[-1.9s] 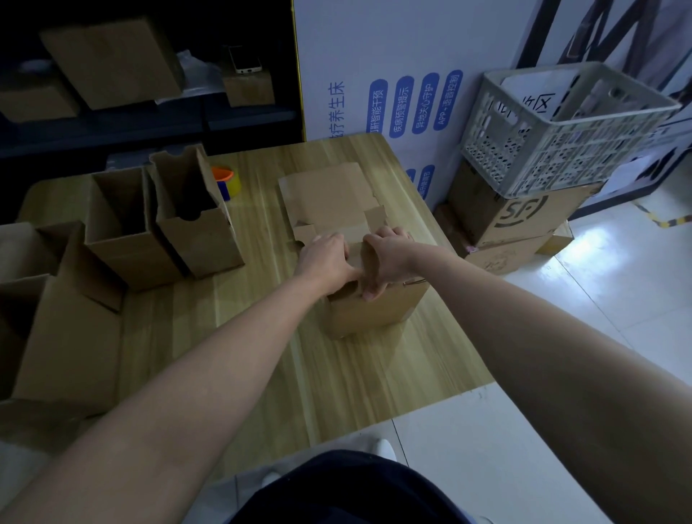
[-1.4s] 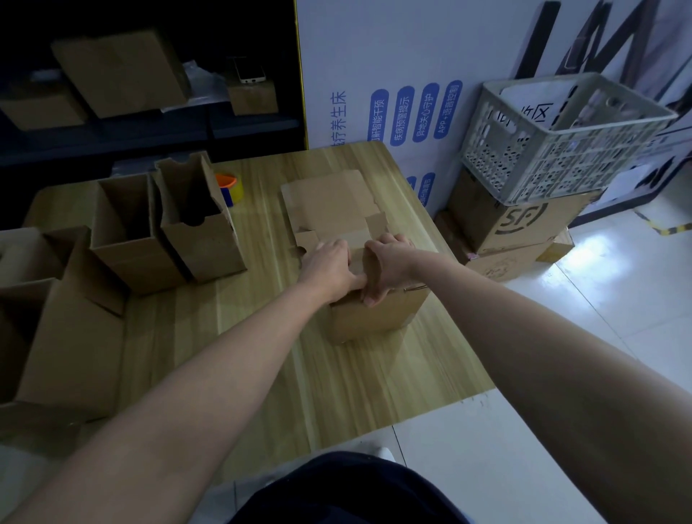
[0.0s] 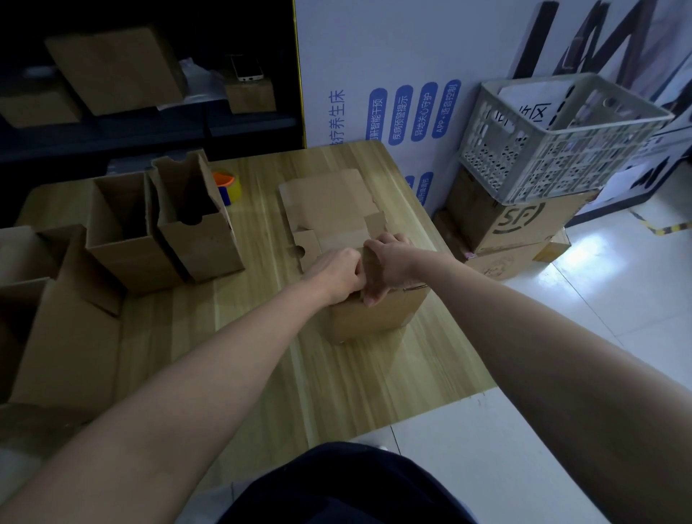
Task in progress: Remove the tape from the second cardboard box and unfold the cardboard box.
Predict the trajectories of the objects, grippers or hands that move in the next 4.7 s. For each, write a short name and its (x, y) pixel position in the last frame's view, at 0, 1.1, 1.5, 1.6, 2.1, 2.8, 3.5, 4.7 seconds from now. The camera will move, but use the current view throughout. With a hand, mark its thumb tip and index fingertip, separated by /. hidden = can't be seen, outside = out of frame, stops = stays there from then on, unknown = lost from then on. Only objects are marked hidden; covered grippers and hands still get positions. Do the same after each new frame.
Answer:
small brown cardboard box: (373, 301) (369, 301) (368, 292) (367, 291) (362, 289) (329, 277) (334, 276) (347, 298)
strip of clear tape: hidden (357, 267) (313, 264) (306, 265) (308, 281) (307, 241) (329, 244) (307, 271)
left hand: (361, 271)/(354, 276) (360, 266)/(352, 273) (293, 258)/(301, 258) (284, 263)/(292, 261) (308, 286)/(311, 284) (289, 250)/(287, 231) (305, 246)/(316, 222) (297, 268)/(306, 274)
right hand: (361, 304)/(364, 241) (361, 305)/(363, 242) (359, 302)/(365, 238) (358, 300)/(366, 236) (353, 301)/(357, 234) (321, 273)/(332, 204) (345, 278)/(344, 208) (341, 312)/(340, 241)

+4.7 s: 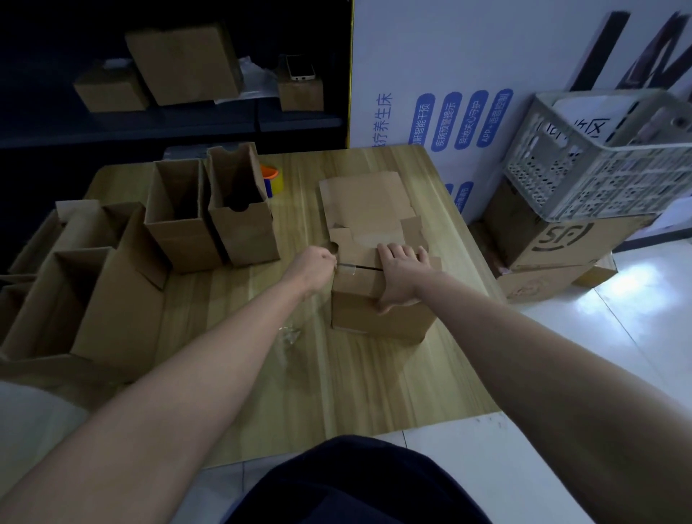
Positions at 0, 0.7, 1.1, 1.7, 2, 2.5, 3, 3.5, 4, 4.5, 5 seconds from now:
small brown cardboard box: (378, 297) (374, 283) (372, 276) (366, 287) (361, 292) (355, 301) (328, 309) (328, 311) (340, 302) (346, 294) (344, 285)
strip of clear tape: (344, 266) (303, 243) (269, 301) (300, 326) (300, 337) (292, 347) (278, 331) (249, 334) stops
left hand: (334, 262)/(341, 270) (288, 240)/(294, 248) (265, 296)/(262, 290) (314, 334)/(298, 327) (309, 332)/(299, 327) (270, 338)/(276, 333) (264, 327)/(266, 306) (247, 309)/(243, 290) (316, 263)/(307, 252) (326, 263)/(314, 252) (329, 260)/(307, 249)
right hand: (372, 310)/(378, 241) (377, 295)/(369, 229) (382, 289)/(380, 219) (376, 301)/(360, 234) (369, 304)/(352, 242) (363, 315)/(349, 253) (336, 320)/(331, 253) (336, 318)/(339, 254) (332, 272)/(356, 243) (360, 241)/(384, 261) (350, 237)/(366, 246)

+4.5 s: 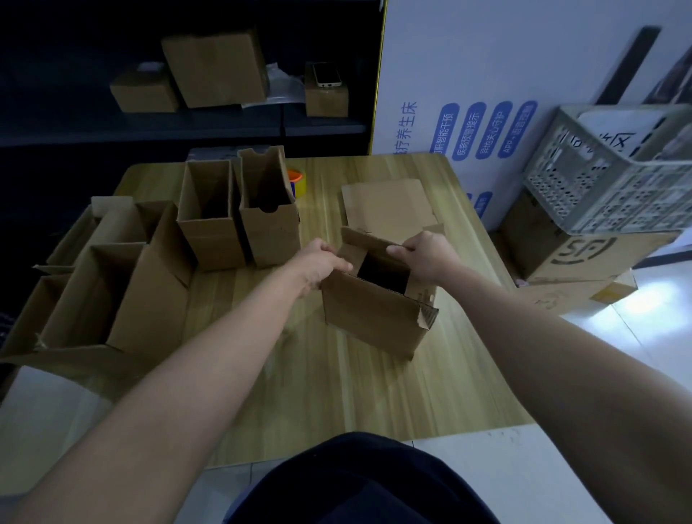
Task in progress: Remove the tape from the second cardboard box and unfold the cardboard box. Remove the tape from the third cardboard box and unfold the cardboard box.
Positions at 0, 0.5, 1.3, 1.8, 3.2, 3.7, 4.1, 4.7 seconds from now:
small brown cardboard box: (378, 297) (375, 290) (376, 243) (377, 247) (444, 340) (444, 335) (454, 352) (454, 352)
brown cardboard box: (119, 300) (119, 300) (119, 300) (119, 300) (119, 300) (119, 300) (119, 300) (144, 314)
left hand: (354, 266)/(341, 255) (357, 263)/(333, 252) (328, 224)/(337, 242) (339, 200)/(350, 219) (416, 346)/(399, 308) (413, 334)/(399, 301) (348, 285)/(343, 272) (34, 291)/(45, 275)
right hand: (388, 246)/(412, 267) (379, 241)/(393, 251) (400, 248)/(421, 236) (410, 267)/(391, 262) (467, 336)/(485, 311) (466, 329)/(471, 307) (395, 272)/(388, 257) (74, 350)/(70, 308)

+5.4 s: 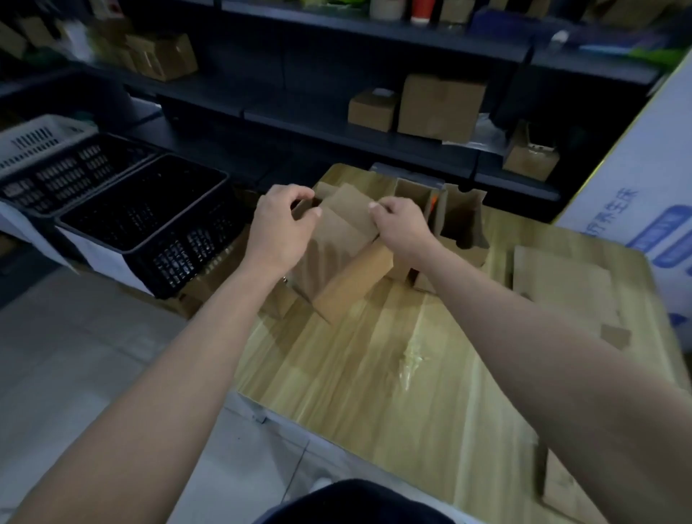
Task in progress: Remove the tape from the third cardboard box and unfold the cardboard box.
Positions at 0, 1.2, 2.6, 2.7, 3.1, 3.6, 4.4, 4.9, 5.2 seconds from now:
brown cardboard box: (337, 254) (517, 371) (515, 374) (514, 374) (513, 374) (514, 375) (515, 376) (507, 366) (509, 364)
strip of clear tape: hidden hidden hidden hidden hidden hidden (547, 360) (487, 339) (433, 351)
left hand: (319, 206)/(313, 189) (537, 358)/(529, 330) (512, 336)/(514, 345) (514, 336)/(517, 345) (520, 333)/(516, 340) (525, 340)/(529, 348) (535, 348)/(542, 356) (496, 332)/(510, 302) (458, 332)/(456, 318)
right hand: (370, 202)/(365, 220) (560, 402)/(566, 325) (562, 405)/(561, 326) (561, 403)/(562, 325) (556, 403)/(560, 326) (556, 405)/(560, 327) (555, 413)/(557, 331) (553, 399)/(558, 323) (549, 398)/(550, 316)

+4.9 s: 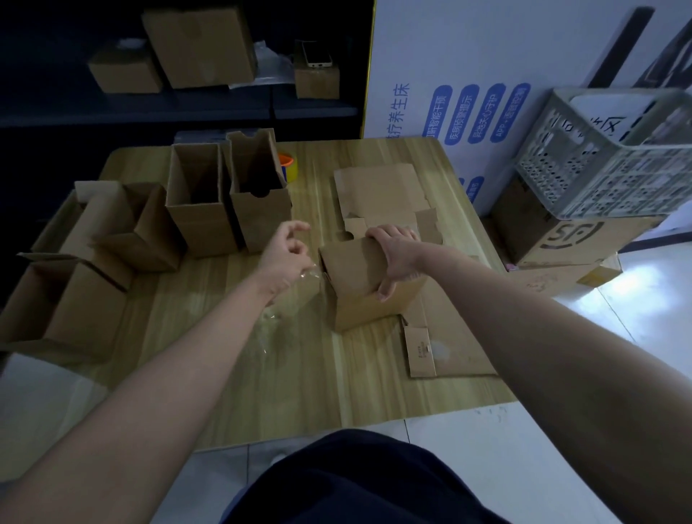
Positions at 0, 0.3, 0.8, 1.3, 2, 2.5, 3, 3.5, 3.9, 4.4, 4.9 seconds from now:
brown cardboard box: (368, 281) (365, 280) (356, 270) (351, 267) (341, 251) (343, 249) (331, 238) (340, 238) (330, 248) (312, 262) (309, 264)
strip of clear tape: (307, 276) (271, 309) (291, 279) (313, 244) (282, 242) (299, 256) (243, 251) (270, 316) (280, 328) (270, 327) (264, 339)
left hand: (311, 266)/(313, 232) (287, 281)/(283, 267) (311, 267)/(312, 260) (315, 236)/(316, 235) (267, 234)/(248, 223) (307, 244)/(300, 249) (222, 264)/(225, 258) (257, 319)/(261, 317) (288, 332)/(270, 318) (253, 327)/(246, 319) (256, 324)/(223, 297)
right hand: (377, 299)/(366, 231) (375, 300)/(359, 228) (353, 286)/(331, 213) (354, 280)/(342, 197) (344, 284)/(336, 213) (347, 283)/(340, 211) (349, 267)/(342, 196) (358, 266)/(356, 194) (352, 276)/(341, 207) (331, 289)/(315, 221) (326, 292)/(310, 224)

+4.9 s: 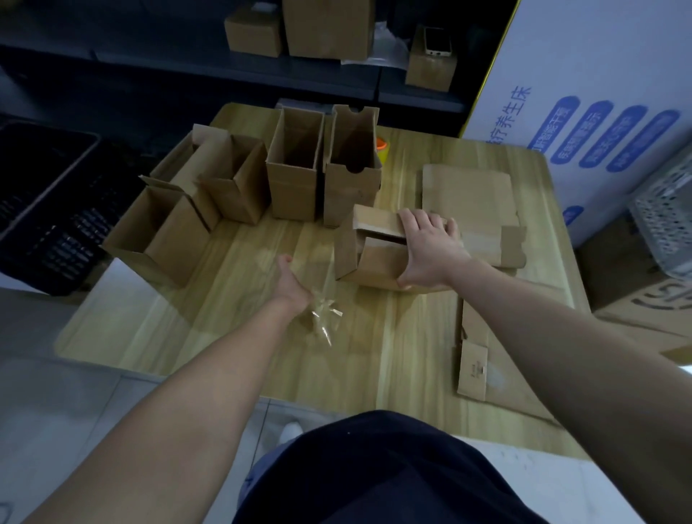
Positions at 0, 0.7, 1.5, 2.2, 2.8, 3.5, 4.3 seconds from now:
brown cardboard box: (386, 250) (389, 264) (405, 261) (399, 247) (417, 256) (434, 303) (528, 345)
left hand: (316, 294)/(292, 260) (339, 219)/(339, 227) (365, 248)/(361, 207) (379, 233)/(337, 191) (361, 221)/(366, 203) (394, 294)/(384, 289) (499, 327)/(474, 309)
right hand: (396, 282)/(397, 210) (367, 264)/(392, 215) (416, 248)/(455, 228) (453, 227)/(448, 212) (448, 222)/(443, 244) (480, 280)/(484, 285) (552, 329)/(584, 331)

